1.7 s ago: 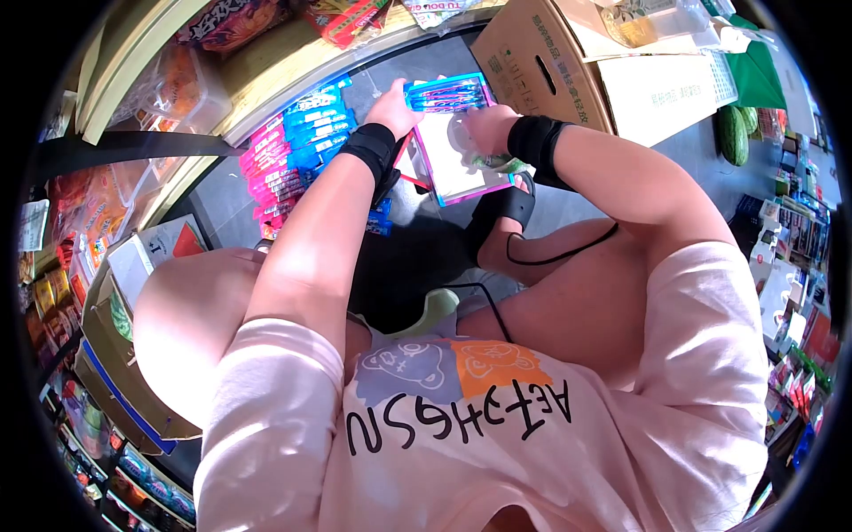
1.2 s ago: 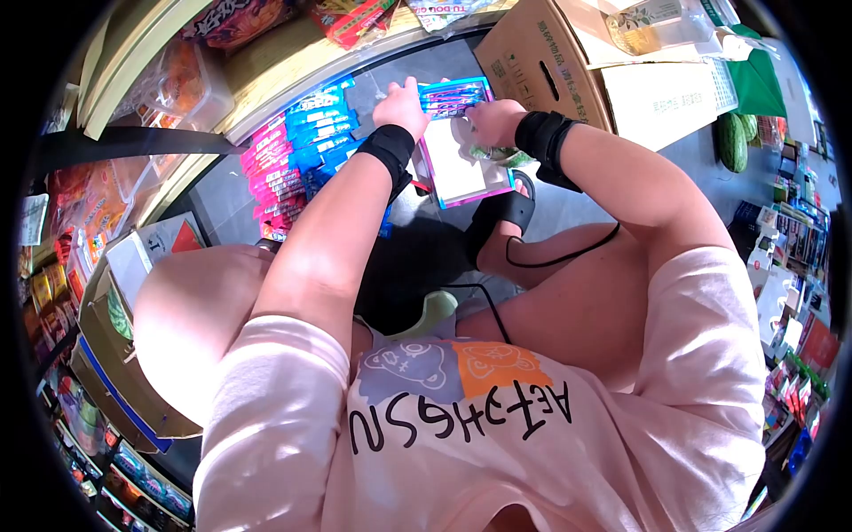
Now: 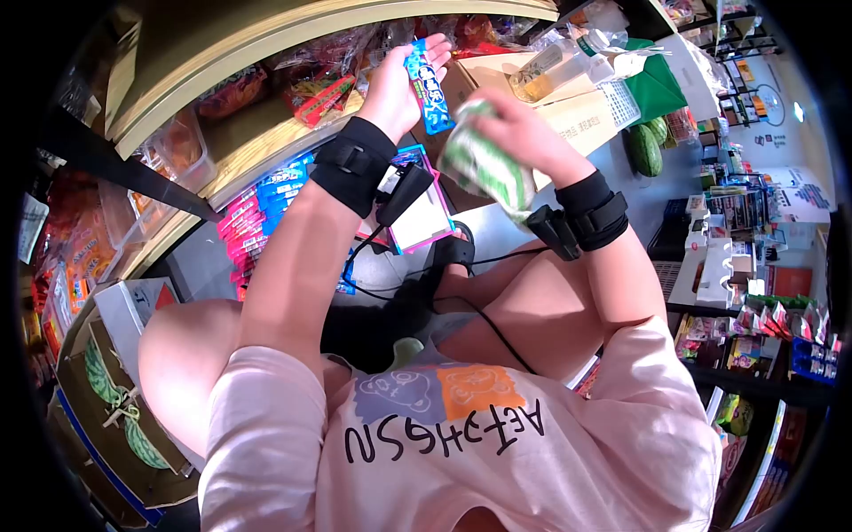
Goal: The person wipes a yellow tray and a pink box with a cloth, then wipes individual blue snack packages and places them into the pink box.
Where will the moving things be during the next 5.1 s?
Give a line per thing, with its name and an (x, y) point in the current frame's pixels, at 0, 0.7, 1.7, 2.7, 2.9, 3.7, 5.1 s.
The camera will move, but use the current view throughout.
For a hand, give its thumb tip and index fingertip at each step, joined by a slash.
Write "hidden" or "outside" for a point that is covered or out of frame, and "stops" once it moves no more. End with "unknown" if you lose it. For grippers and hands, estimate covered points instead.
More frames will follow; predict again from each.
green and white striped cloth: (486, 166) (447, 174) (467, 167) (469, 175) (468, 171) (460, 168) hidden
blue snack package: (427, 88) (396, 101) (402, 164) (405, 163) (405, 162) (399, 164) hidden
left hand: (414, 48)/(438, 38) (371, 56)/(392, 50) (386, 179)/(383, 173) (394, 176)/(393, 160) (396, 178)/(397, 143) (383, 174)/(392, 145) unknown
right hand: (480, 111)/(475, 99) (424, 137)/(418, 126) (428, 177)/(423, 173) (425, 171)/(423, 162) (420, 174)/(415, 147) (413, 169)/(408, 144) unknown

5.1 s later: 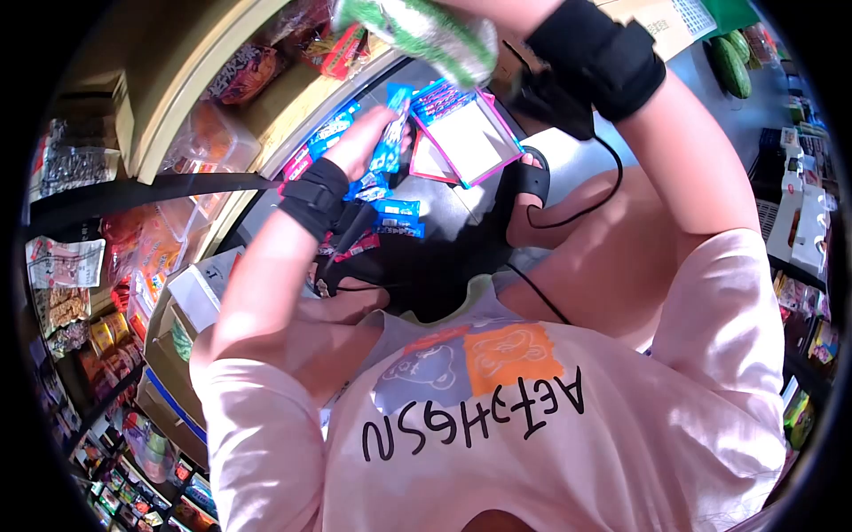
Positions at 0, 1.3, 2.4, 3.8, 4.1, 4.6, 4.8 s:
green and white striped cloth: hidden (403, 104) (447, 162) (458, 170) (461, 165) (507, 99) (532, 65)
blue snack package: hidden (394, 123) (369, 108) (377, 113) (377, 110) (377, 65) (427, 67)

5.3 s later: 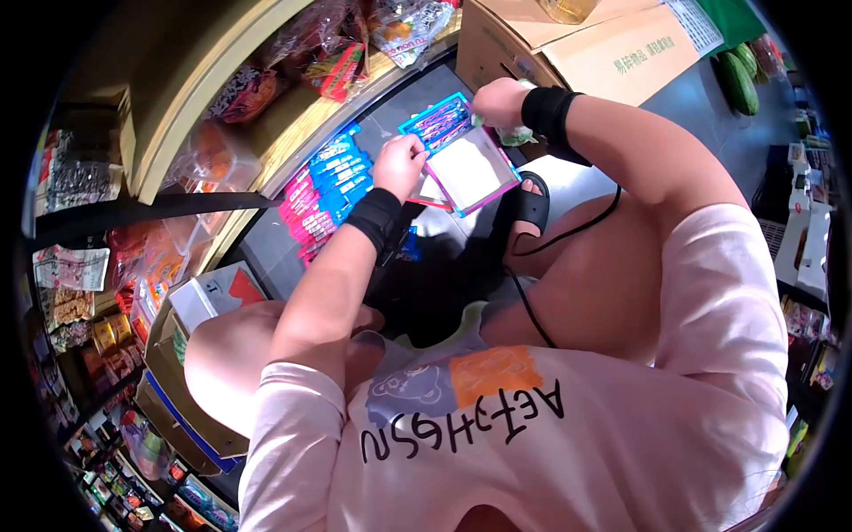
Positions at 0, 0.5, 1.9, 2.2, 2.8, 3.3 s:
green and white striped cloth: (516, 132) (505, 140) (500, 156) (495, 156) (454, 101) (298, 75)
blue snack package: hidden hidden (363, 205) (363, 209) (380, 131) (409, 126)
left hand: (425, 154)/(417, 153) (423, 154)/(422, 149) (378, 221)/(380, 210) (368, 217)/(368, 211) (395, 140)/(392, 130) (321, 102)/(345, 68)
right hand: (490, 119)/(486, 113) (477, 124)/(475, 122) (467, 146)/(463, 141) (473, 144)/(457, 130) (423, 70)/(415, 54) (326, 82)/(312, 50)

